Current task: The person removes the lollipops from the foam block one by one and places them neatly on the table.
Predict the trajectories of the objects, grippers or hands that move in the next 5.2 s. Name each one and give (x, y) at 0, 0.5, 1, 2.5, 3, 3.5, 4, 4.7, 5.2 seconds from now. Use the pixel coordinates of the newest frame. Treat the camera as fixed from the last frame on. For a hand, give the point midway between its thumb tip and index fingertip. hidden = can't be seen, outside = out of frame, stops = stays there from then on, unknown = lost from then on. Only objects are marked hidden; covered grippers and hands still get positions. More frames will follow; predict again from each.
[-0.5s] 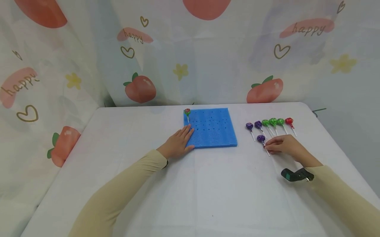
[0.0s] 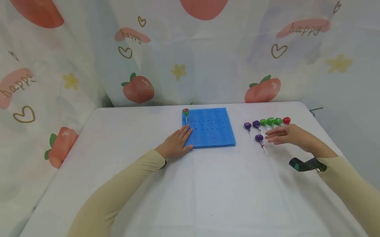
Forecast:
green and red lollipop: (186, 115) (186, 115) (186, 115) (185, 115) (186, 115) (189, 114) (191, 115) (200, 112) (214, 112)
right hand: (272, 137) (254, 121) (221, 113) (191, 117) (192, 116) (194, 116) (196, 115) (204, 113) (219, 113)

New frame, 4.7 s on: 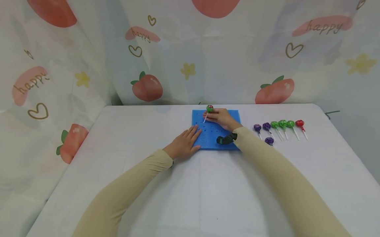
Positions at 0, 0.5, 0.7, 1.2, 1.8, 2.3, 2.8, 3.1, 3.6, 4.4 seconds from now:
green and red lollipop: (209, 112) (223, 112) (230, 112) (245, 115) (276, 118) (294, 130) (295, 143) (294, 146) (292, 146) hidden
right hand: (213, 113) (228, 114) (234, 114) (249, 117) (280, 121) (299, 133) (299, 144) (300, 147) (298, 149) unknown

